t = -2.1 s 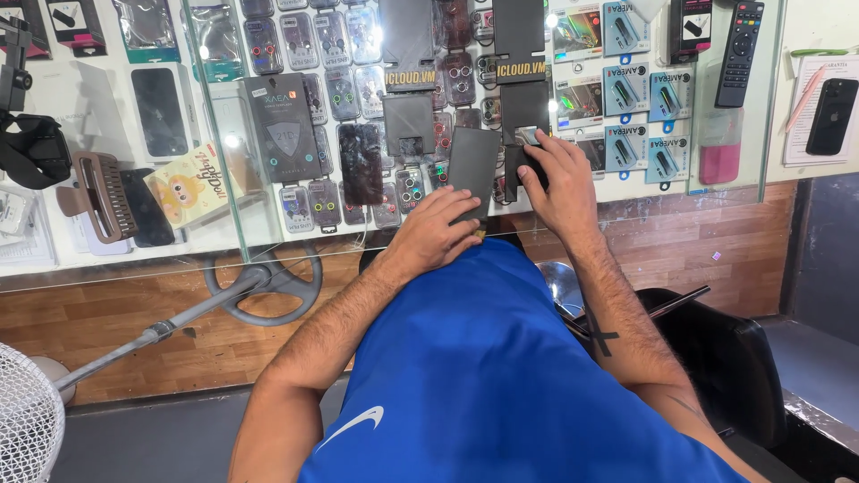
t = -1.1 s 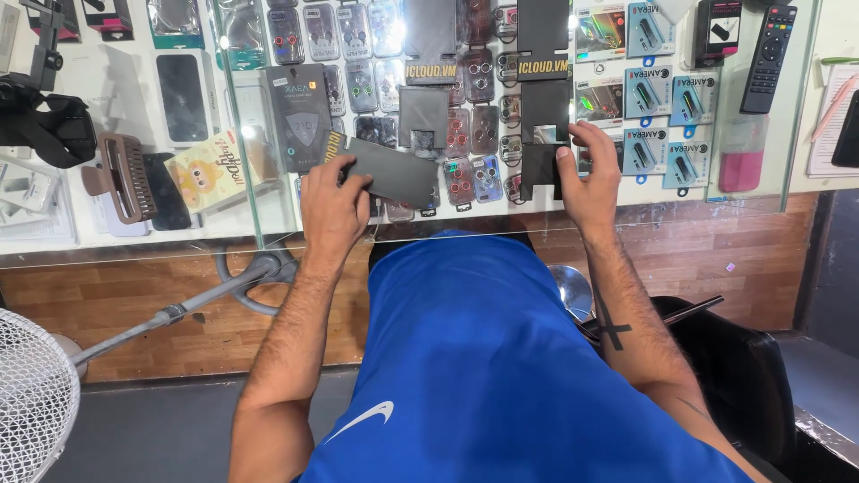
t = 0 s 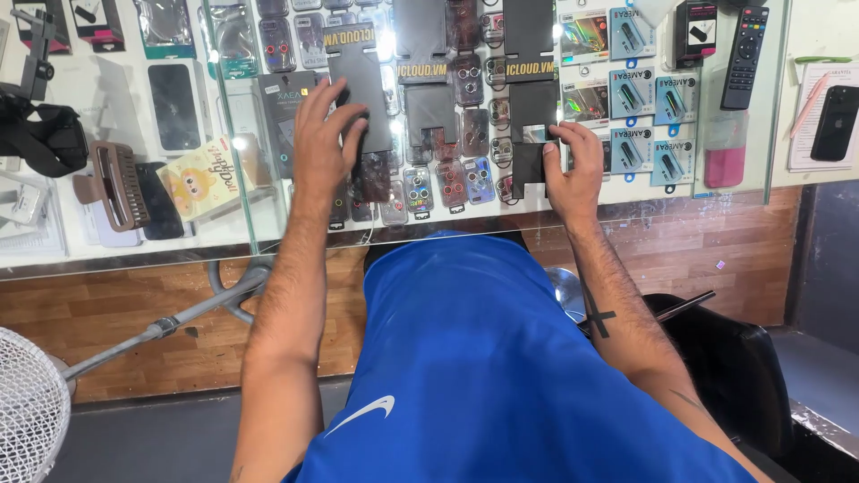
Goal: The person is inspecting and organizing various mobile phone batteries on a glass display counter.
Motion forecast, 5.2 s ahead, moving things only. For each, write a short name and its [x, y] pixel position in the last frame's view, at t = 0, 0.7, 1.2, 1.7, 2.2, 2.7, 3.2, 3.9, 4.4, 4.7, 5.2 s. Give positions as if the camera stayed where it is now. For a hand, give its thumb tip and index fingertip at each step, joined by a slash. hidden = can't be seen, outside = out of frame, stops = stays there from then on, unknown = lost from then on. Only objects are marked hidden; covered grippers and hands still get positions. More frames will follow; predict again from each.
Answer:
long black ICLOUD.VM plate: [357, 87] [363, 82] [365, 84] [333, 104] [306, 104] [325, 93] [354, 102] stops
black chair with chrome armrests: [711, 373] [711, 373] [711, 373] [711, 373] [711, 373] [711, 373] [711, 373] [704, 371] [682, 360] [659, 337] [651, 278]
left hand: [363, 120]/[363, 110] [379, 139]/[372, 116] [378, 140]/[368, 117] [341, 147]/[316, 109] [274, 123]/[298, 115] [368, 119]/[352, 109] [376, 123]/[372, 113] [396, 129]/[385, 121] [383, 127]/[375, 119] [353, 130]/[347, 122] [316, 334]/[310, 350]
right hand: [552, 144]/[552, 128] [549, 145]/[545, 134] [537, 149]/[549, 128] [545, 149]/[550, 128] [546, 147]/[551, 128] [553, 146]/[556, 126] [699, 204]/[710, 198] [639, 324]/[624, 327] [635, 314]/[614, 319] [608, 279]/[590, 280] [571, 249]/[588, 275]

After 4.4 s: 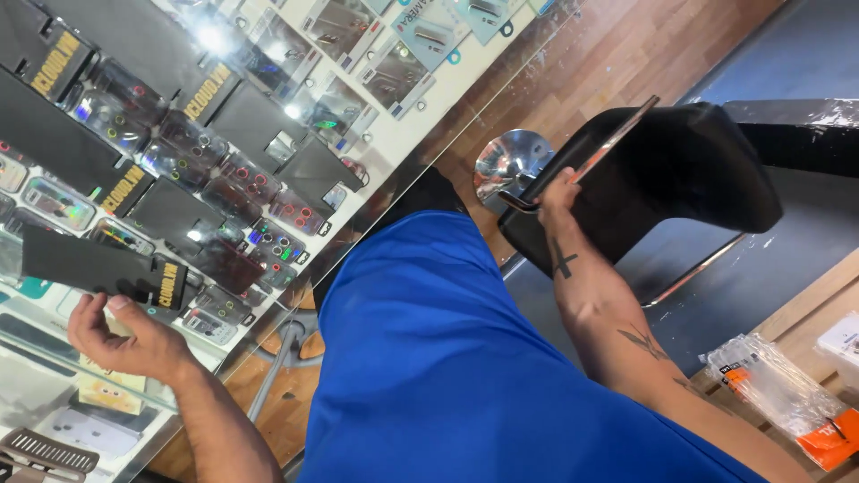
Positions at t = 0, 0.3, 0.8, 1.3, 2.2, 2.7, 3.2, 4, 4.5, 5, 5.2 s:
black chair with chrome armrests: [638, 185] [597, 187] [540, 157] [521, 229] [500, 307] [611, 170] [543, 216] [447, 280] [448, 287] stops
left hand: [111, 300]/[101, 296] [91, 327]/[80, 323] [304, 408]/[311, 420] [526, 302]/[525, 308] [487, 313]/[506, 314] [441, 342]/[463, 345] [372, 320]/[394, 325] [347, 319]/[367, 332] [348, 315]/[362, 328] [352, 314]/[367, 323] [353, 321]/[368, 326]
right hand: [573, 167]/[561, 180] [522, 156]/[510, 166] [450, 176]/[492, 177] [485, 142]/[471, 118] [546, 113]/[537, 102] [555, 148]/[557, 148] [499, 195]/[501, 198] [491, 194]/[503, 201] [479, 191]/[490, 201] [492, 196]/[501, 206] [489, 195]/[499, 205]

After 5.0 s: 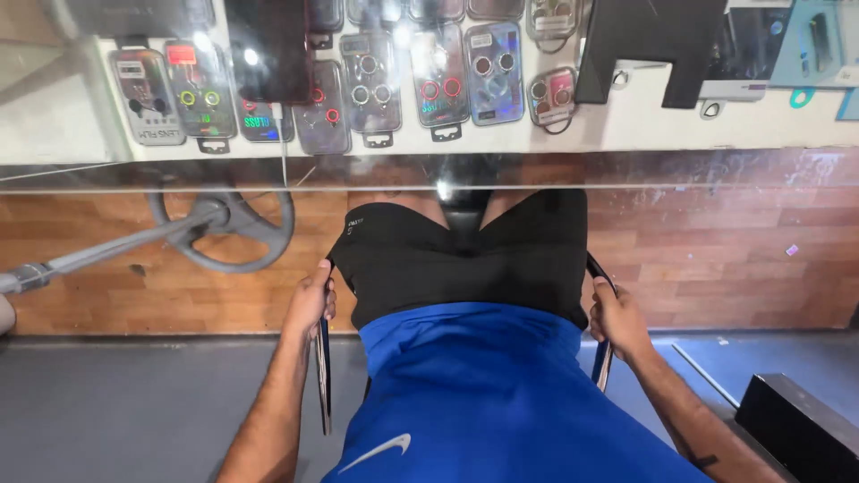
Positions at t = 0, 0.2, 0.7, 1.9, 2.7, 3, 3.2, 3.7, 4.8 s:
black chair with chrome armrests: [463, 329] [460, 334] [457, 349] [461, 350] [463, 344] [460, 350] [456, 352] [459, 362] [455, 373]
left hand: [326, 259]/[334, 284] [322, 268]/[333, 289] [321, 278]/[331, 296] [334, 286]/[344, 303] [333, 283]/[349, 302] [327, 296]/[339, 323] [323, 295]/[335, 320] [307, 263]/[329, 266] [307, 291]/[331, 308]
right hand: [598, 279]/[593, 297] [599, 276]/[594, 294] [599, 277]/[594, 292] [581, 309]/[581, 326] [575, 311]/[574, 332] [591, 300]/[577, 307] [592, 293]/[577, 302] [605, 250]/[599, 246] [616, 278]/[611, 262]

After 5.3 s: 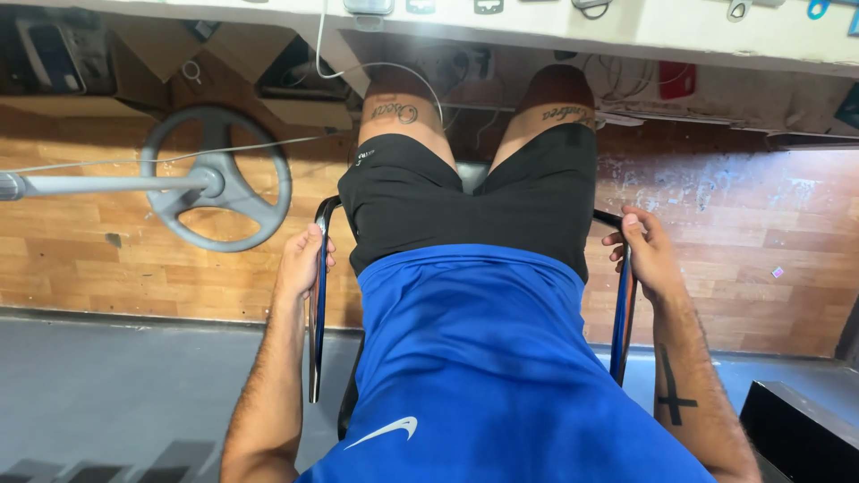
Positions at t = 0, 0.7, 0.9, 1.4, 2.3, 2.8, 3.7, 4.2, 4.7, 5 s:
left hand: [314, 220]/[332, 247] [337, 174]/[329, 159] [397, 118]/[398, 114] outside outside outside outside outside outside outside
right hand: [632, 215]/[626, 209] [628, 163]/[642, 129] [702, 61]/[712, 30] outside outside outside outside outside outside outside

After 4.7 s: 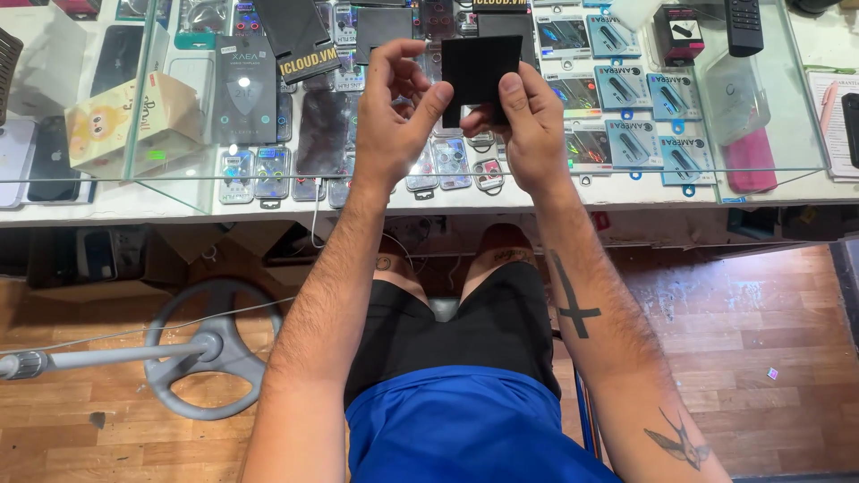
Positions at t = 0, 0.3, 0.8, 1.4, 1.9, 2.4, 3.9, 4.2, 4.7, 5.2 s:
small black notched plate: [481, 72] [473, 74] [472, 66] [461, 56] [474, 59] [481, 54] [470, 61] [472, 58] [486, 75] [476, 60]
left hand: [451, 89]/[433, 58] [445, 87]/[453, 102] [460, 99]/[464, 70] [439, 87]/[438, 82] [458, 97]/[467, 66] [443, 88]/[428, 43] [453, 98]/[452, 80] [470, 105]/[465, 65] [450, 88]/[441, 52] [459, 100]/[457, 76]
right hand: [504, 79]/[485, 87] [491, 83]/[505, 48] [469, 105]/[465, 64] [486, 87]/[505, 46] [466, 100]/[477, 59] [509, 79]/[504, 53] [475, 94]/[494, 67] [465, 100]/[482, 63] [498, 85]/[491, 69] [474, 93]/[490, 67]

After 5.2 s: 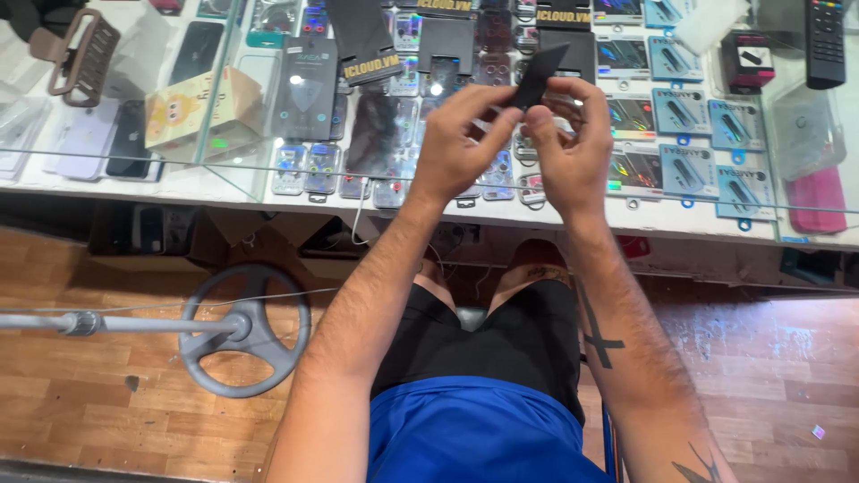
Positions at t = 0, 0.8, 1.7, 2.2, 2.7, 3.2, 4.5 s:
small black notched plate: [538, 76] [543, 86] [557, 79] [528, 74] [545, 79] [538, 89] [530, 88]
left hand: [516, 115]/[517, 91] [516, 110]/[514, 99] [518, 110]/[514, 73] [504, 104]/[503, 99] [532, 135]/[534, 98] [506, 106]/[503, 80] [512, 111]/[525, 76]
right hand: [533, 109]/[552, 85] [565, 97]/[571, 78] [576, 96]/[558, 86] [540, 107]/[557, 80] [542, 108]/[544, 85] [575, 93]/[547, 93] [522, 121]/[534, 86]

